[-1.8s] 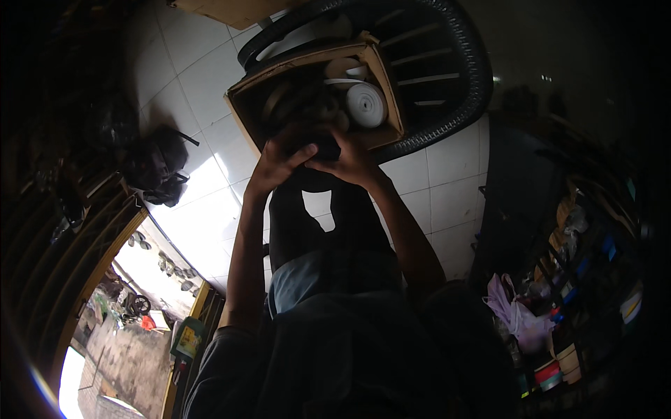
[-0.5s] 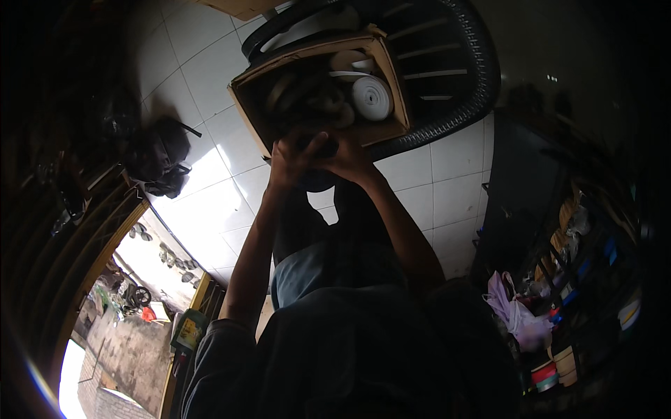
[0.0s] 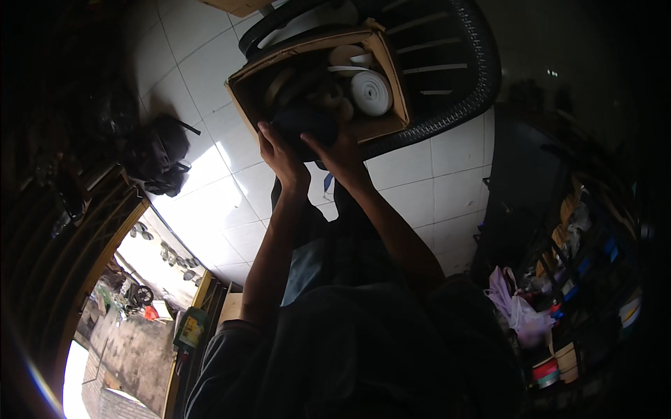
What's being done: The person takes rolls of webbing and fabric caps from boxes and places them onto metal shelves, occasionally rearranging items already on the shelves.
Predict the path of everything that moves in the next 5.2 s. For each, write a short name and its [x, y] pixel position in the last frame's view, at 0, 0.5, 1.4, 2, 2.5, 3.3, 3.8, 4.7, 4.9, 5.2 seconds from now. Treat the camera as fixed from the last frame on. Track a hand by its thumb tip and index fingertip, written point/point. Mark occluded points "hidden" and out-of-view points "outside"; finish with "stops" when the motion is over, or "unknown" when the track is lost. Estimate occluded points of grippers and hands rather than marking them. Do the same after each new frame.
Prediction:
small dark navy webbing roll: [305, 130] [308, 163] [359, 165] [364, 158] [364, 166] [365, 167] [366, 170] [304, 164] [285, 175] [270, 187]
left hand: [262, 123]/[281, 119] [300, 129]/[302, 131] [292, 154]/[285, 130] [315, 121]/[314, 115] [316, 99]/[316, 94] [317, 97]/[315, 92] [315, 93]/[315, 92] [308, 154]/[300, 147] [297, 166]/[289, 155] [282, 175]/[273, 163]
right hand: [304, 137]/[320, 110] [309, 151]/[315, 128] [370, 141]/[372, 138] [375, 140]/[378, 137] [373, 151]/[375, 149] [374, 154]/[375, 152] [375, 157]/[376, 155] [354, 108]/[364, 97] [368, 91]/[380, 70] [333, 115]/[335, 107]

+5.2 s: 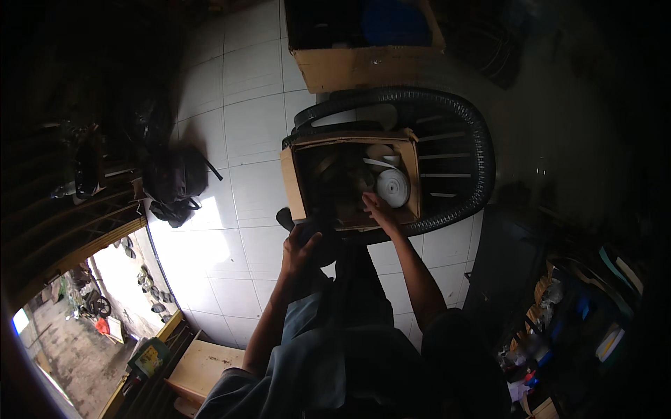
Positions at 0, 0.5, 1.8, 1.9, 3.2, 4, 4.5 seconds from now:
small dark navy webbing roll: [318, 241] [264, 220] [339, 191] [338, 186] [325, 200] stops
left hand: [321, 235]/[314, 224] [266, 206]/[268, 199] [230, 142]/[236, 146] [231, 137]/[237, 141] [349, 26]/[350, 5] [350, 26]/[355, 10] outside
right hand: [365, 198]/[366, 192] [275, 217]/[292, 200] [357, 191]/[364, 189] [355, 186]/[362, 184] [336, 35]/[338, 35] [336, 35]/[339, 33] [366, 5]/[386, 8]

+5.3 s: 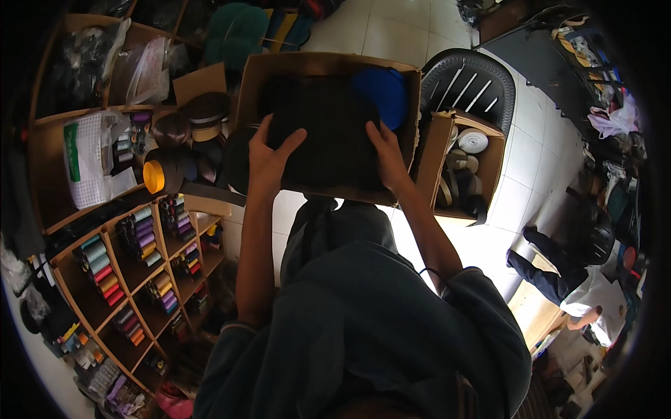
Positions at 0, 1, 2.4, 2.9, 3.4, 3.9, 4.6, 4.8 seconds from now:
large black webbing roll: [323, 136] [343, 123] [334, 85] [464, 190] [428, 231] [418, 238] [474, 322] [491, 324]
left hand: [307, 132]/[295, 115] [282, 128]/[281, 117] [301, 95]/[288, 89] [368, 105]/[358, 106] [392, 112]/[367, 102] [382, 138]/[377, 125] [500, 309]/[491, 307] [517, 310]/[509, 308]
right hand: [369, 122]/[359, 118] [386, 108]/[373, 100] [397, 90]/[369, 80] [480, 197]/[463, 176] [447, 241]/[438, 220] [447, 258]/[437, 236] [474, 342]/[475, 326] [488, 343]/[494, 332]

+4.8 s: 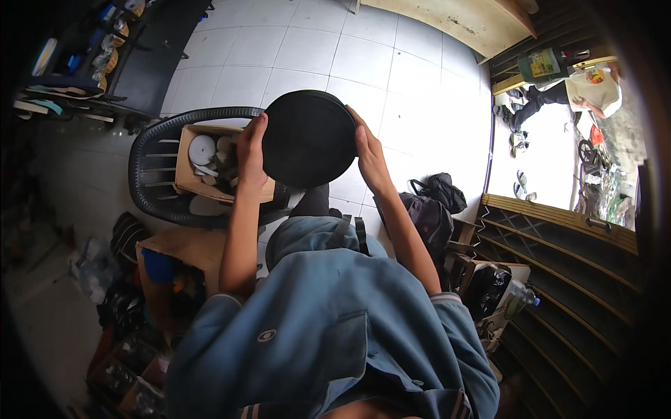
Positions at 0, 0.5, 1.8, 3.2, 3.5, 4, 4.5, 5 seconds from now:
large black webbing roll: [308, 139] [292, 32] outside [86, 20] [84, 27] [88, 30] [89, 30] [78, 30]
left hand: [262, 114]/[274, 120] [257, 22]/[272, 30] outside [81, 27]/[78, 35] [80, 35]/[79, 43] [83, 38]/[82, 45] [84, 37]/[84, 45] [71, 40]/[72, 47]
right hand: [357, 126]/[348, 111] [331, 15]/[328, 14] outside unknown

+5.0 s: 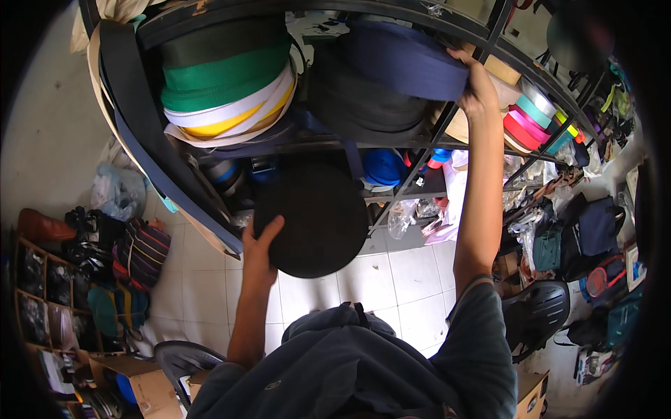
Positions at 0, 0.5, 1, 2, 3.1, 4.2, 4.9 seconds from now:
large black webbing roll: [310, 220] [329, 98] [370, 58] [373, 62] [420, 81] stops
large navy webbing roll: [405, 61] [511, 131] [529, 199] [491, 217] [365, 222] [402, 164] [401, 163]
left hand: [280, 218]/[276, 206] [276, 88]/[278, 82] [324, 15]/[325, 18] [317, 24]/[288, 28] [307, 187]/[308, 173] [293, 181]/[296, 152] [310, 190]/[318, 160]
right hand: [448, 48]/[439, 45] [534, 134]/[524, 122] [549, 198]/[540, 184] [499, 203]/[488, 187] [410, 217]/[408, 209] [423, 171]/[403, 184] [412, 188]/[392, 182]

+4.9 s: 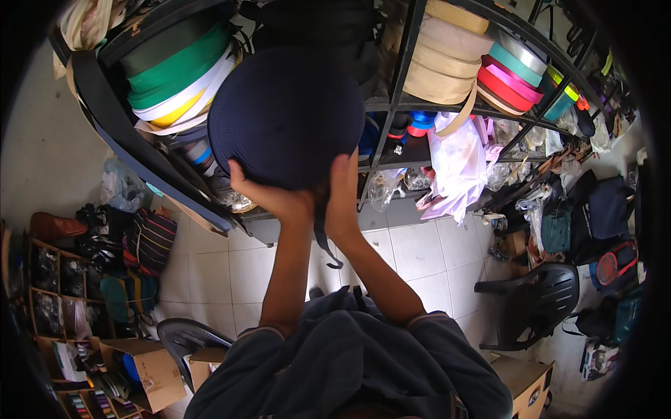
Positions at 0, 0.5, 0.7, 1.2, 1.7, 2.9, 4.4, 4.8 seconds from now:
large navy webbing roll: [286, 119] [320, 154] [315, 183] [323, 149] [314, 137] [305, 163] [294, 170] [287, 153]
left hand: [231, 160]/[252, 133] [322, 159]/[312, 97] [340, 183]/[329, 150] [286, 110]/[289, 119] [236, 138]/[264, 128] [279, 136]/[273, 132] [286, 143]/[281, 144] [254, 135]/[257, 139]
right hand: [340, 149]/[331, 146] [347, 171]/[359, 147] [339, 182]/[349, 158] [370, 155]/[378, 145] [351, 146]/[356, 138] [342, 166]/[358, 166] [312, 152]/[325, 141] [322, 149]/[335, 139]

